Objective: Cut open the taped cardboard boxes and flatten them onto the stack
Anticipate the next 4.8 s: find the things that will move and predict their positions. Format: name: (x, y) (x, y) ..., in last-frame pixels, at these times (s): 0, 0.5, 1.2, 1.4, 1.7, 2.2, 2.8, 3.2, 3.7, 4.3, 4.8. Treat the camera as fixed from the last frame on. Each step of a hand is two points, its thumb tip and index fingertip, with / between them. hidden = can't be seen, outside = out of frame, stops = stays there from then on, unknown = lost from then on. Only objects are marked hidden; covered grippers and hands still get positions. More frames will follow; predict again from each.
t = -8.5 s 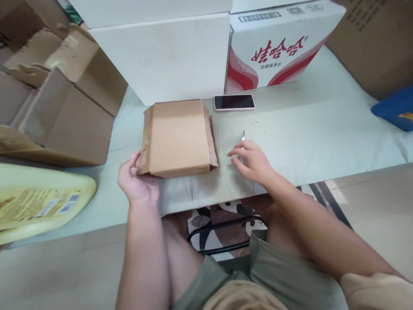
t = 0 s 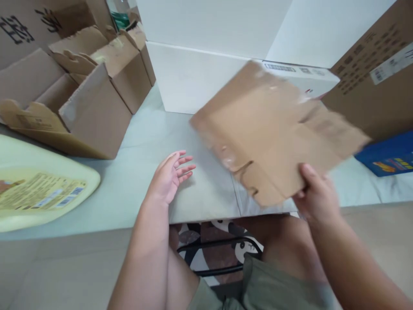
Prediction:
small brown cardboard box: (271, 133) (374, 109) (330, 100) stops
small brown cardboard box: (68, 108) (68, 108) (68, 108) (68, 108) (68, 108) (164, 134) (217, 161) (211, 172) (187, 176) (216, 147) (204, 177)
left hand: (180, 153)/(183, 154) (190, 153)/(191, 156) (168, 149)/(175, 154) (149, 151)/(157, 156) (133, 156)/(136, 165) (96, 172)/(87, 171) (179, 143)/(190, 148) (183, 148)/(182, 141) (145, 156)/(151, 145) (197, 165)/(201, 181) (173, 152)/(168, 140)
right hand: (299, 166)/(305, 174) (357, 138)/(351, 141) (279, 126)/(273, 125) (200, 128)/(192, 126) (66, 122)/(60, 116) (188, 129)/(204, 137) (255, 164)/(268, 140) (256, 179)/(247, 175) (250, 178)/(235, 159) (262, 180)/(247, 161) (243, 185)/(244, 182)

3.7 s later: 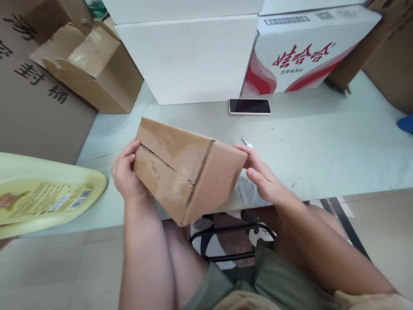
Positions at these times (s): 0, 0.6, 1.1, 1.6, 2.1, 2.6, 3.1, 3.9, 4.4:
small brown cardboard box: (188, 170) (214, 136) (205, 170) (207, 171) (211, 173) (230, 184) (226, 186) (227, 185) (226, 180)
white utility knife: (247, 142) (247, 142) (247, 142) (247, 142) (251, 147) (312, 146) (244, 180) (240, 184) (283, 147)
left hand: (134, 157)/(138, 144) (190, 160)/(198, 175) (157, 150)/(155, 136) (172, 152)/(170, 145) (175, 155)/(183, 145) (195, 161)/(204, 152) (195, 162)/(203, 154) (195, 162)/(205, 155) (181, 158)/(192, 150)
right hand: (245, 171)/(230, 149) (256, 173)/(240, 151) (237, 179)/(240, 175) (249, 164)/(240, 164) (253, 156)/(251, 145) (295, 147)/(284, 138) (227, 177)/(214, 162) (228, 179)/(216, 168) (262, 148)/(266, 134)

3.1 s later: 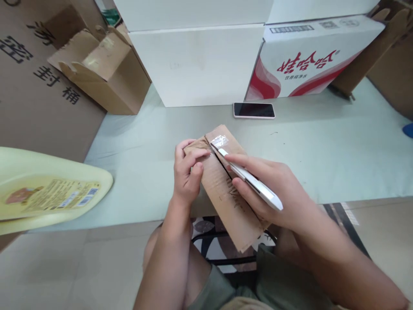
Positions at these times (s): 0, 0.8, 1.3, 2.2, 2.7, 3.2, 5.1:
small brown cardboard box: (229, 188) (228, 188) (228, 183) (208, 167) (221, 139) (217, 139) (229, 104)
white utility knife: (252, 181) (247, 185) (288, 151) hidden hidden hidden hidden
left hand: (201, 163)/(209, 155) (202, 163)/(211, 156) (188, 158)/(198, 152) unknown
right hand: (234, 178)/(220, 163) (234, 181)/(222, 169) (267, 151)/(271, 137) (256, 167)/(231, 156) (232, 170)/(241, 151) (252, 151)/(255, 147) (273, 144)/(266, 149)

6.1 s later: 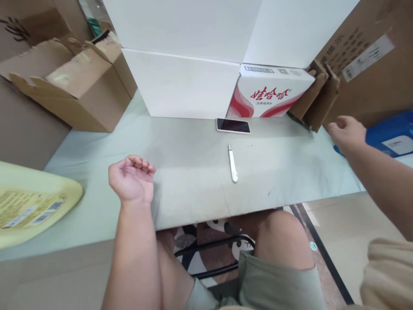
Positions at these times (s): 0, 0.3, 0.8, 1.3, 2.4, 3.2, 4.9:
small brown cardboard box: (324, 99) (324, 99) (317, 90) (334, 84) (334, 88) (326, 100) hidden
left hand: (127, 160)/(135, 165) (130, 158)/(139, 163) (141, 153)/(149, 158) (137, 153)/(149, 158) (151, 149)/(161, 159) (153, 147)/(164, 158) (150, 145)/(159, 161)
right hand: (327, 126)/(330, 121) (305, 140)/(305, 136) (290, 116)/(296, 108) (315, 114)/(319, 106) (347, 93)/(374, 80) (311, 125)/(319, 119) unknown

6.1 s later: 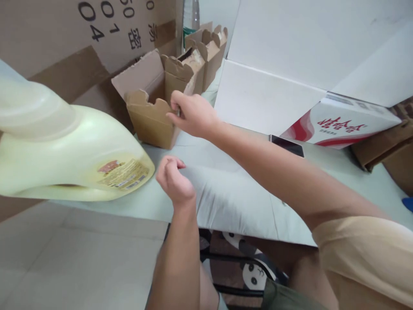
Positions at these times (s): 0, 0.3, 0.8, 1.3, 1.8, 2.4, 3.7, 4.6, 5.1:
small brown cardboard box: (155, 102) (219, 150) (223, 185) (231, 191) (234, 189) (227, 194) (233, 149) (224, 177) (219, 186)
left hand: (174, 161)/(180, 170) (172, 159)/(167, 154) (249, 152)/(241, 152) (248, 155)/(245, 148) (248, 156)/(250, 151) (251, 162)/(256, 159) unknown
right hand: (166, 113)/(173, 111) (277, 160)/(286, 155) (303, 195)/(304, 180) (317, 214)/(301, 193) (316, 215)/(297, 188) (322, 227)/(291, 182) (313, 189)/(285, 168) (315, 211)/(293, 190) (312, 216)/(289, 196)

